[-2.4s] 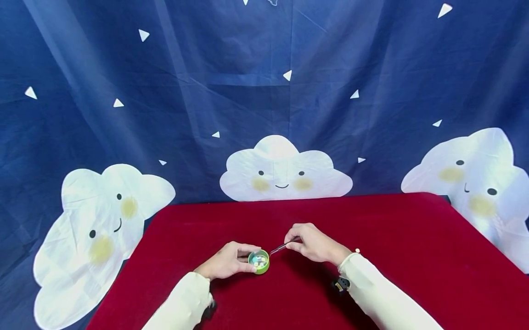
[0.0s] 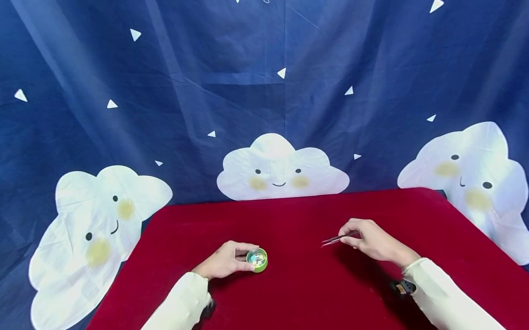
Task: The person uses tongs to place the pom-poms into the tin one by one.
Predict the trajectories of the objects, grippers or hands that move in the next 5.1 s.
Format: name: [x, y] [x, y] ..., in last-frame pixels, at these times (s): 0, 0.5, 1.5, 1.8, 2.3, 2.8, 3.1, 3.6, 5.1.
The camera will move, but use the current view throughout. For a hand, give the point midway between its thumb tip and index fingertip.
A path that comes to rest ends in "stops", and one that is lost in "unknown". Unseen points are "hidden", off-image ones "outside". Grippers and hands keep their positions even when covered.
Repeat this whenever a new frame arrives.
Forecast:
metal tweezers: [335, 239] [344, 237] [366, 235] [368, 238] [369, 240] [359, 234] [350, 232] [334, 231] [292, 235]
small pale yellow pom-pom: [355, 246] [355, 246] [355, 246] [355, 246] [356, 246] [345, 240] [337, 239] [321, 238] [279, 243]
right hand: [341, 242] [351, 240] [373, 238] [376, 242] [376, 242] [367, 236] [359, 235] [341, 234] [298, 237]

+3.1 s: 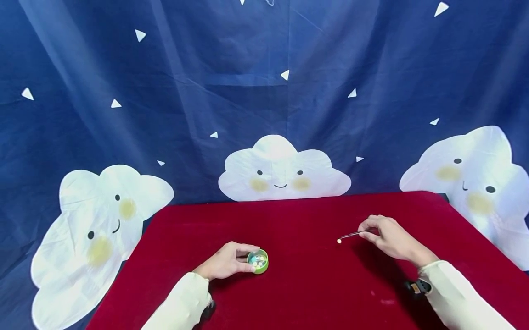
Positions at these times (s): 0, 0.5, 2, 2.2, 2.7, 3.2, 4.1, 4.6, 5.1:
metal tweezers: [352, 235] [335, 233] [293, 237] [289, 240] [278, 246] [278, 249] [278, 249] [280, 249] [290, 247]
small pale yellow pom-pom: [339, 241] [322, 240] [280, 244] [276, 248] [266, 255] [265, 258] hidden hidden hidden
right hand: [360, 238] [343, 236] [300, 239] [295, 242] [283, 248] [283, 251] [282, 251] [285, 252] [294, 250]

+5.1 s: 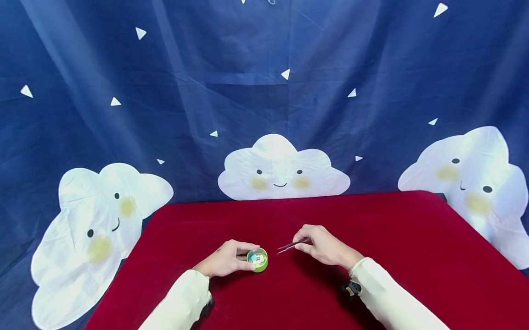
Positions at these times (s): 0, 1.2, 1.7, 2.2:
metal tweezers: [289, 246] [328, 244] [329, 249] [329, 253]
right hand: [294, 249] [333, 248] [335, 253] [338, 260]

